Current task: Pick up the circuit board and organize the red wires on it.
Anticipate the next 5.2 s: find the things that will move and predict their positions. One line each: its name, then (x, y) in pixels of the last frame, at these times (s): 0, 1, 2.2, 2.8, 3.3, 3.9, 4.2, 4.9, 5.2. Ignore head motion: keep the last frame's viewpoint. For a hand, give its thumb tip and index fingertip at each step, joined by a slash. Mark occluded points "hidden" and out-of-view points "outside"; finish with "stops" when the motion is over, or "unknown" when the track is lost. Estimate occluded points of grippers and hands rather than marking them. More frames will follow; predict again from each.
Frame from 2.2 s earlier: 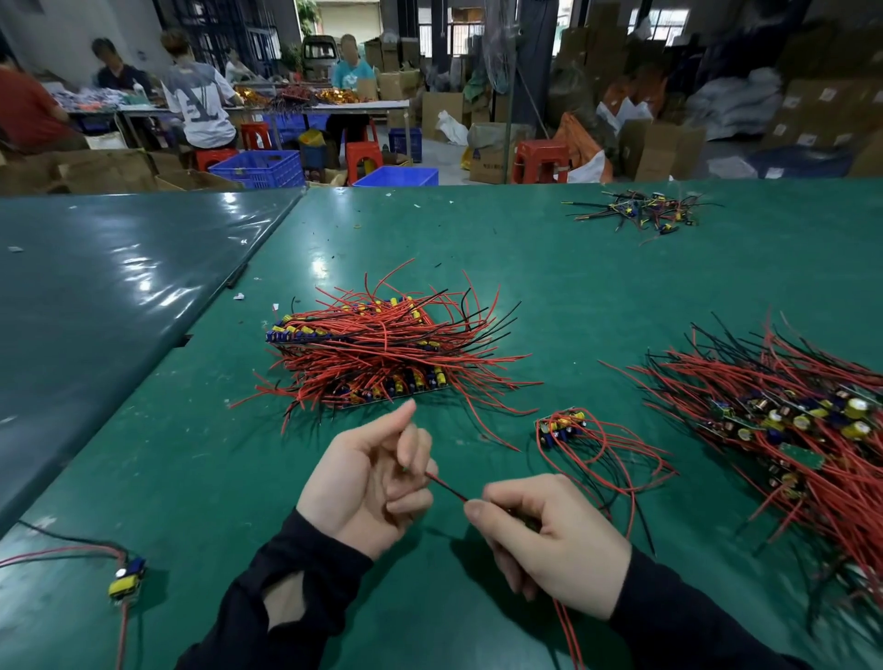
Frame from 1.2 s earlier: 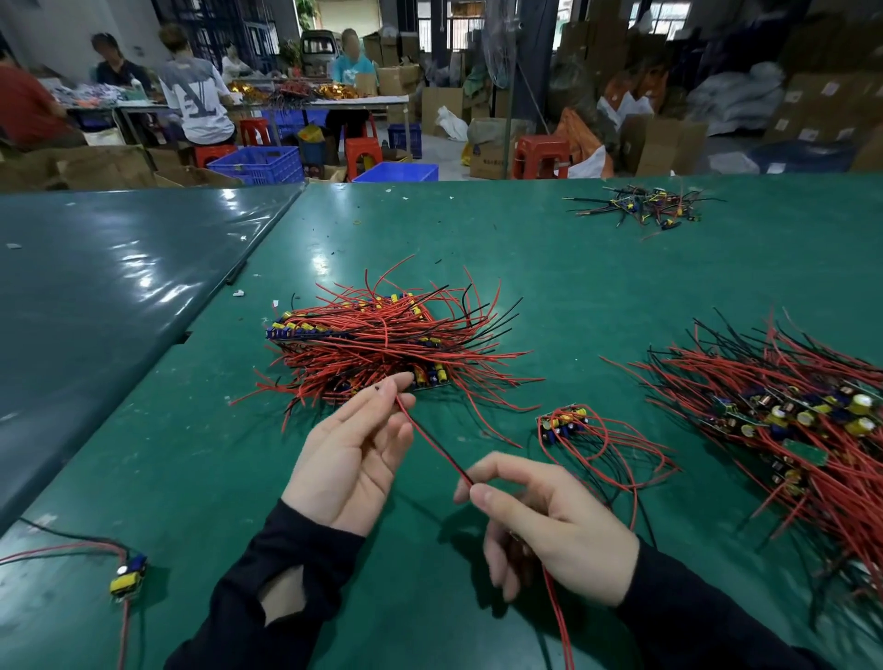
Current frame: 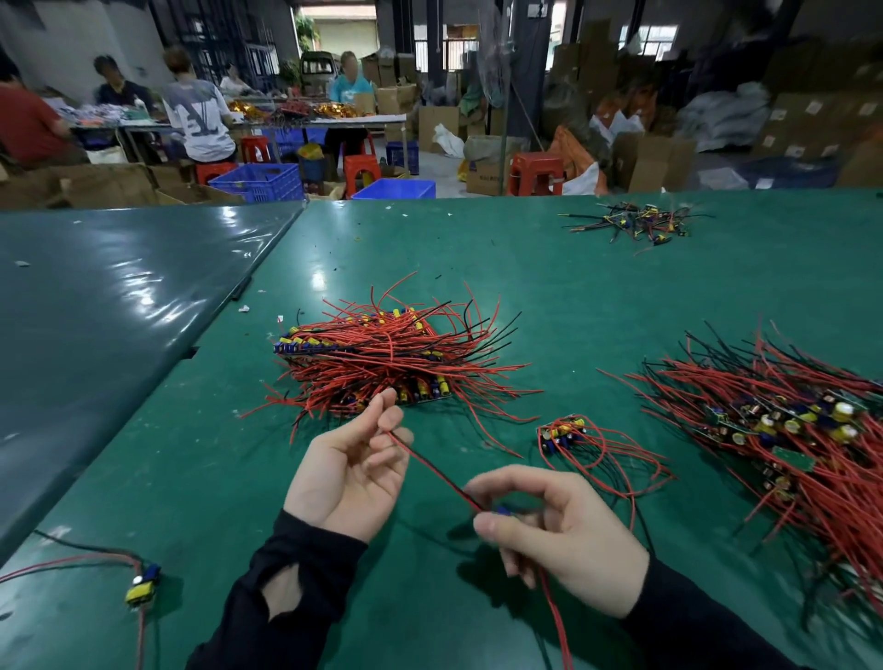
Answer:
small circuit board with red and black wires: (548, 438) (548, 438) (462, 467) (470, 475) (462, 474) (457, 457) (478, 473) (489, 502) (491, 493)
small circuit board with red and black wires: (561, 434) (561, 434) (482, 466) (495, 474) (500, 473) (568, 444) stops
small circuit board with red and black wires: (577, 428) (577, 428) (503, 467) (515, 473) (519, 476) (585, 444) stops
left hand: (394, 415)/(399, 393) (383, 416)/(394, 416) (481, 485)/(474, 467) (477, 495)/(475, 487) (476, 493)/(480, 486) (483, 464)/(482, 452) (508, 476)/(501, 473) (507, 478)/(499, 487) (509, 477)/(490, 479)

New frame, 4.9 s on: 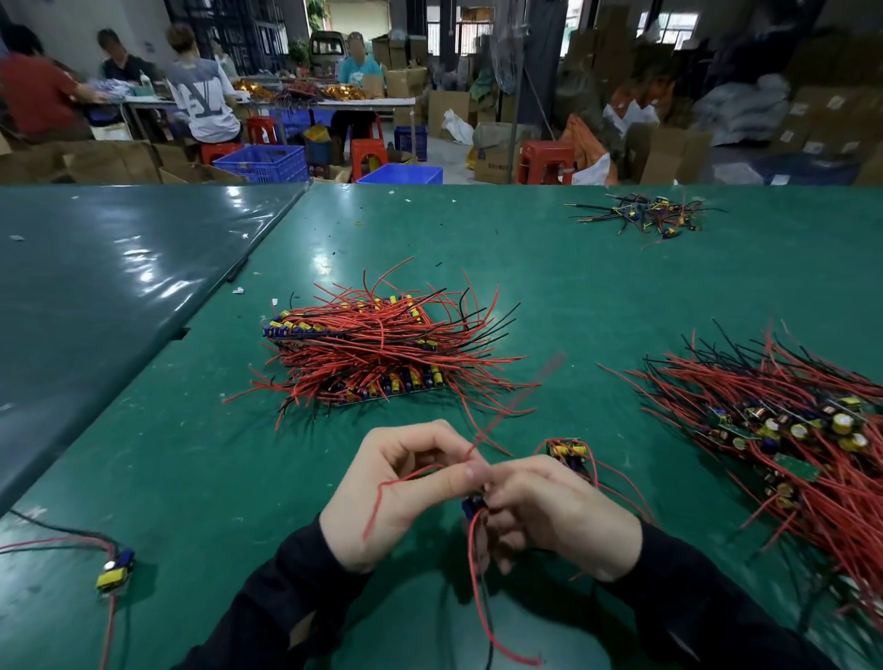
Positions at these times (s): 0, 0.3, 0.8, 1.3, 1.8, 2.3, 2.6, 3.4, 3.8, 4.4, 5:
small circuit board with red and black wires: (475, 500) (477, 490) (481, 476) (488, 498) (493, 512) (498, 509) (502, 515) (499, 527) stops
left hand: (494, 476)/(484, 486) (496, 476)/(476, 477) (466, 448)/(462, 453) (496, 490)/(483, 480) (451, 449)/(469, 467) (449, 442)/(474, 441) (450, 438)/(476, 430) (427, 424)/(447, 429) (424, 419)/(440, 413) (406, 411)/(420, 397) (382, 393)/(400, 406)
right hand: (484, 502)/(461, 520) (443, 503)/(443, 497) (464, 471)/(463, 511) (469, 493)/(444, 528) (459, 476)/(465, 517) (460, 470)/(479, 525) (459, 477)/(483, 528) (456, 492)/(482, 536) (455, 494)/(482, 543) (456, 499)/(487, 540) (460, 485)/(487, 530)

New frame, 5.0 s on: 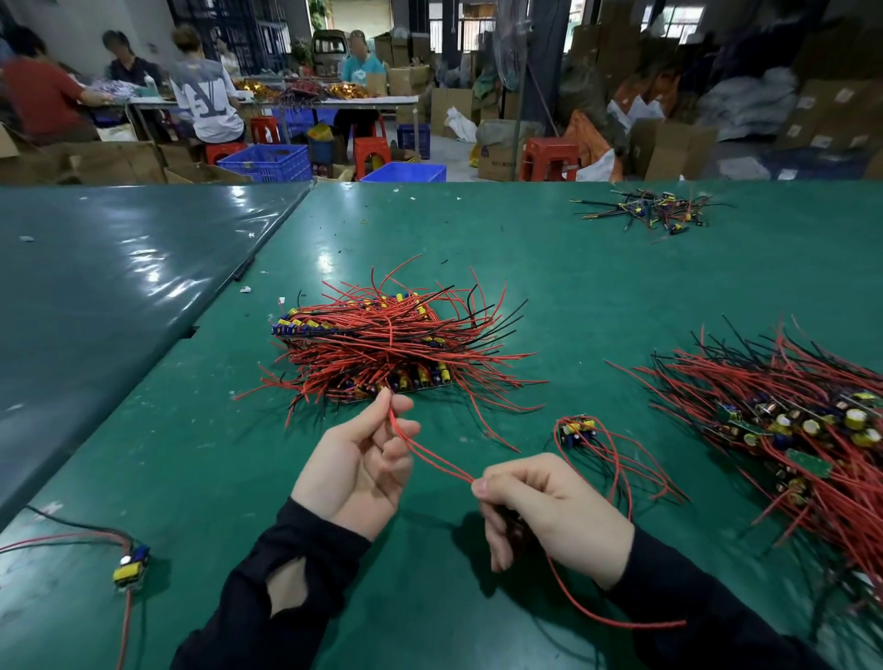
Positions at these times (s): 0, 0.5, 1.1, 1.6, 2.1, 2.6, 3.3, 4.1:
small circuit board with red and black wires: (515, 522) (533, 497) (519, 501) (500, 507) (504, 512) (500, 532) (509, 451) (487, 434)
left hand: (392, 390)/(410, 402) (477, 446)/(504, 435) (473, 447)/(478, 439) (446, 429)/(452, 419) (428, 415)/(428, 408) (405, 402)/(412, 404) (408, 409)/(435, 413) (433, 396)/(447, 390)
right hand: (471, 481)/(499, 525) (487, 463)/(513, 511) (479, 471)/(493, 516) (467, 478)/(466, 509) (475, 487)/(476, 519) (461, 503)/(459, 543) (503, 431)/(479, 426) (506, 444)/(503, 431)

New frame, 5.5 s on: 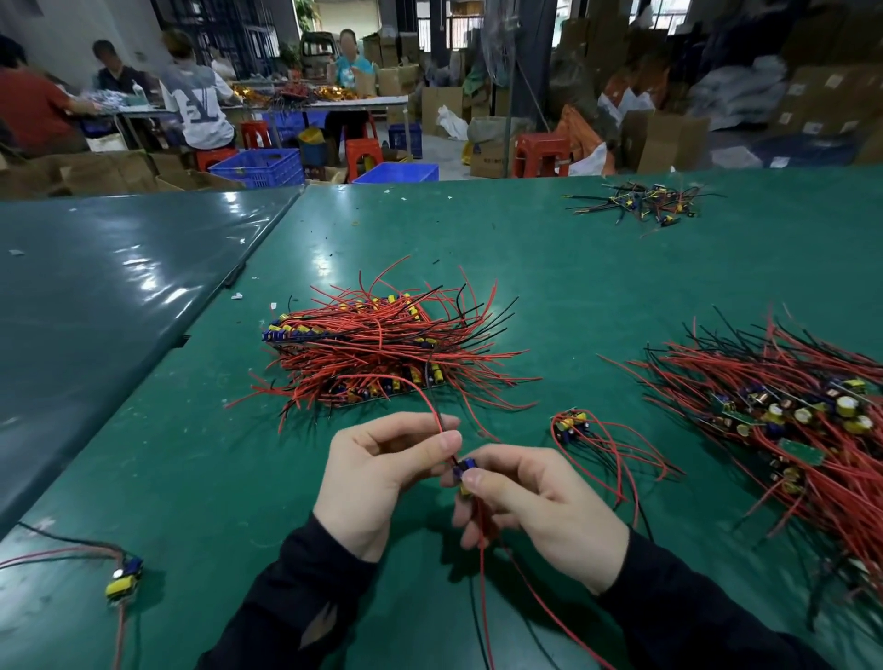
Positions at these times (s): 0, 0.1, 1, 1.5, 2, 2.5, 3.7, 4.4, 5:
small circuit board with red and black wires: (466, 477) (468, 476) (499, 524) (509, 517) (522, 539) (521, 537) (519, 522) (508, 526) (494, 564)
left hand: (462, 453)/(463, 429) (459, 447)/(457, 424) (440, 432)/(461, 418) (445, 437)/(459, 418) (409, 446)/(417, 419) (438, 414)/(413, 408) (401, 406)/(409, 423) (401, 412)/(386, 444) (427, 417)/(421, 455)
right hand: (460, 473)/(452, 490) (457, 472)/(455, 493) (458, 483)/(468, 526) (458, 473)/(479, 522) (461, 486)/(466, 517) (460, 483)/(468, 517) (467, 477)/(476, 501) (454, 490)/(468, 515) (442, 504)/(446, 541)

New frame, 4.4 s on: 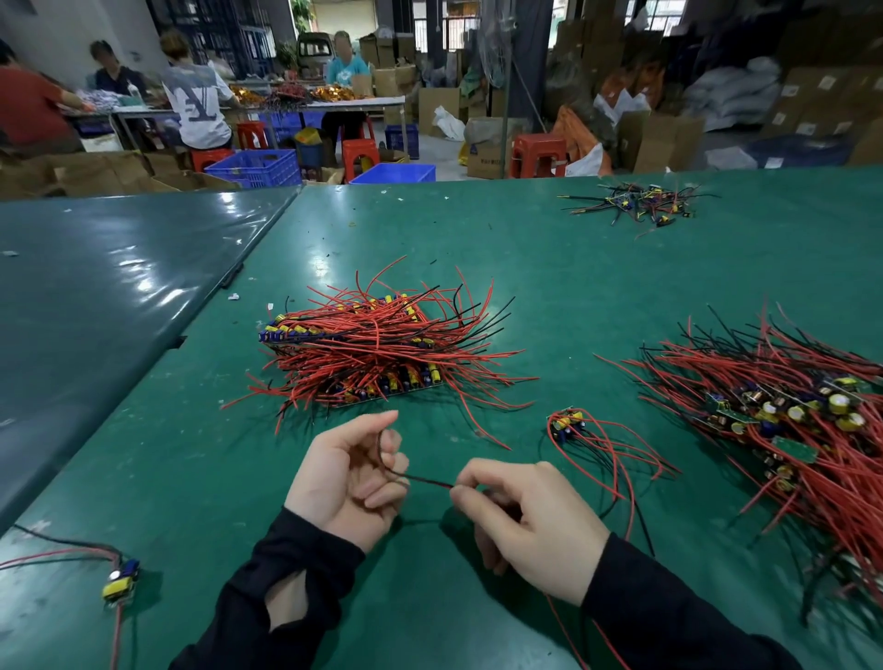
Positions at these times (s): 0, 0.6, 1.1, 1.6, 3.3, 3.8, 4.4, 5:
small circuit board with red and black wires: (505, 525) (491, 564) (498, 536) (508, 529) hidden hidden hidden hidden
small circuit board with red and black wires: (560, 424) (560, 424) (560, 424) (560, 424) (560, 424) (551, 429) (477, 480) (476, 472)
small circuit board with red and black wires: (577, 420) (577, 420) (577, 420) (577, 420) (577, 420) (566, 425) (496, 480) (497, 471)
left hand: (398, 412)/(382, 444) (423, 417)/(418, 455) (384, 388)/(399, 403) (419, 433)/(419, 406) unknown
right hand: (451, 490)/(465, 515) (439, 503)/(443, 540) (446, 483)/(455, 516) (455, 479)/(460, 510) unknown

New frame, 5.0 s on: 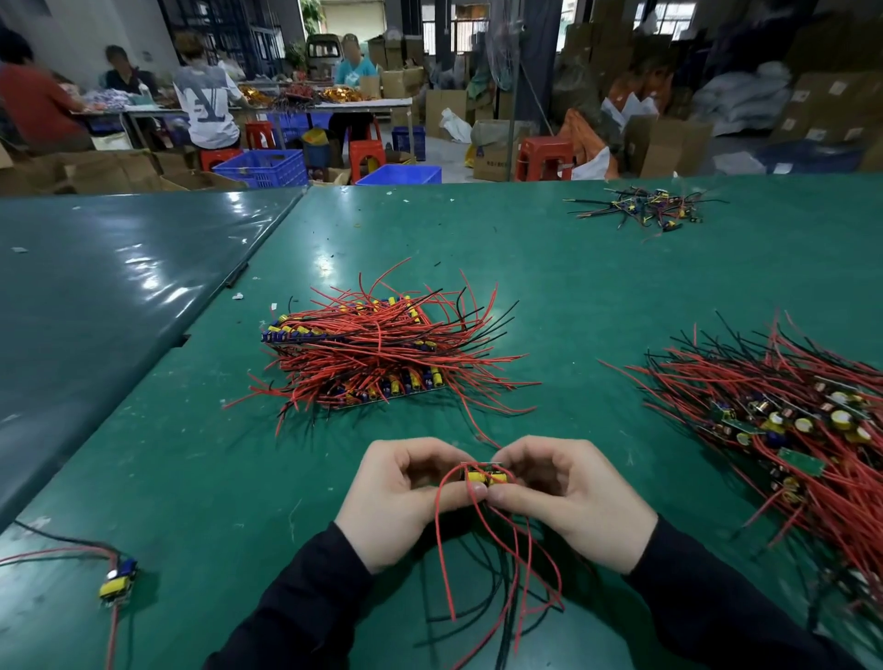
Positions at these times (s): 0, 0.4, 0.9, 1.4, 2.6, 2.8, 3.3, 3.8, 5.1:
small circuit board with red and black wires: (476, 478) (473, 483) (468, 489) (463, 487) (476, 475) (475, 488) (475, 492) (489, 489) (517, 509)
small circuit board with red and black wires: (498, 478) (499, 482) (503, 489) (526, 471) (558, 462) (565, 460) (565, 460) hidden hidden
left hand: (486, 496)/(479, 473) (488, 500)/(482, 477) (486, 512)/(487, 485) (475, 499)/(476, 481) (500, 494)/(508, 458) (491, 514)/(498, 485) (483, 482)/(470, 459) (488, 469)/(493, 458) (488, 477)/(486, 460)
right hand: (481, 498)/(488, 483) (485, 502)/(491, 492) (495, 506)/(492, 496) (510, 491)/(520, 483) (482, 516)/(469, 503) (482, 525)/(465, 516) (475, 520)/(459, 519) (481, 501)/(482, 503) (479, 482)/(491, 511)

